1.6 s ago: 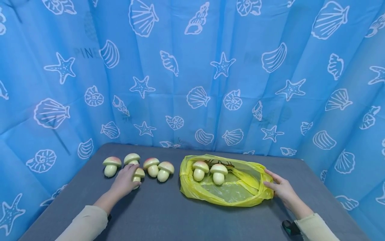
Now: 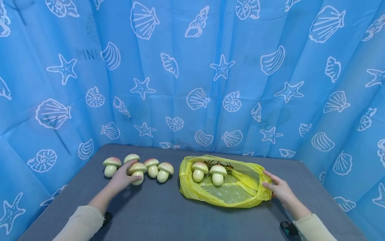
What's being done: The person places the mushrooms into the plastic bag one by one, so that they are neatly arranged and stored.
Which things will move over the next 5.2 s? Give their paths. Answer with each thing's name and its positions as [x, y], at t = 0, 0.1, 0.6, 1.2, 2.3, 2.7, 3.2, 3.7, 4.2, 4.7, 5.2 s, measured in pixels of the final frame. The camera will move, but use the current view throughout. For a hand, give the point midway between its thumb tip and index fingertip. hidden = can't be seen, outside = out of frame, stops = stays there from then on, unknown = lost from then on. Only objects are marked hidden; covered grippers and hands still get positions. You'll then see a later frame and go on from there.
pale green toy mushroom with pink-tinged cap: [137, 173] [138, 173] [143, 171] [153, 172] [167, 175] [169, 175] [175, 175] [183, 177] [189, 175] [199, 174] [202, 173]
left hand: [143, 168] [144, 168] [149, 167] [159, 168] [171, 170] [175, 171] [181, 171] [188, 173] [194, 171] [203, 170] [206, 169]

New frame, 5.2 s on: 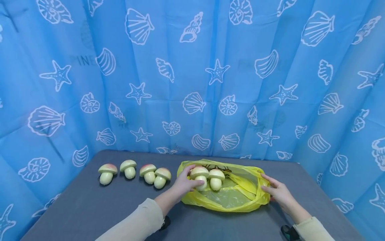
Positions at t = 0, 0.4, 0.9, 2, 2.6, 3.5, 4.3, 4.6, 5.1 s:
pale green toy mushroom with pink-tinged cap: [200, 177] [206, 179] [220, 181] [232, 179] [238, 178] [232, 183] stops
left hand: [204, 173] [211, 175] [224, 176] [237, 175] [240, 175] [233, 177] [236, 179] [237, 182] [226, 175]

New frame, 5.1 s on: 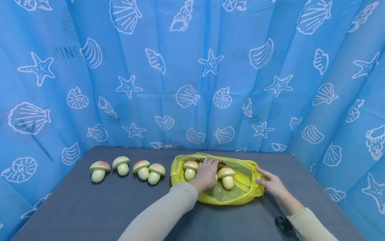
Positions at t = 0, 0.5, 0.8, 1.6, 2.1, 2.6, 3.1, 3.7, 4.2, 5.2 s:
left hand: [221, 170] [214, 167] [220, 167] [232, 171] [232, 169] [232, 165] [234, 171] [234, 167] [233, 168] [224, 167]

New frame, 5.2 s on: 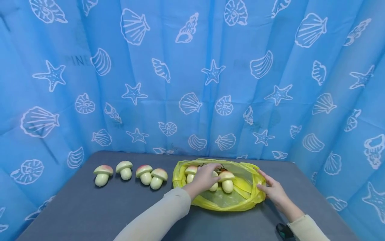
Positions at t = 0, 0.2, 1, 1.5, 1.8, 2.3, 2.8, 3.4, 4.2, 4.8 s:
left hand: [225, 172] [222, 173] [208, 176] [198, 173] [192, 175] [181, 175] [170, 172] [167, 173] [170, 174] [172, 174]

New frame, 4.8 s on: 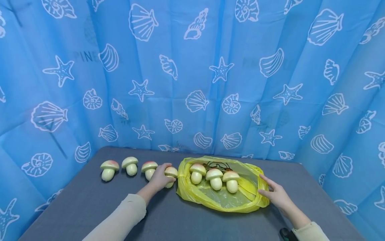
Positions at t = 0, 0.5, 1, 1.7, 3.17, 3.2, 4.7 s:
pale green toy mushroom with pink-tinged cap: [170, 177] [165, 174] [165, 174] [166, 172] [187, 175] [187, 175] [202, 176]
left hand: [177, 172] [172, 169] [172, 169] [173, 167] [193, 169] [193, 169] [207, 170]

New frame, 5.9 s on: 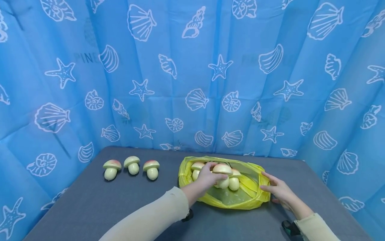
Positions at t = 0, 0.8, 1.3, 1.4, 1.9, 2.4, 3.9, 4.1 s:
pale green toy mushroom with pink-tinged cap: [222, 175] [231, 177] [242, 175] [244, 176] [251, 179] stops
left hand: [227, 170] [234, 170] [245, 170] [247, 171] [254, 174] [254, 173] [240, 171] [237, 169]

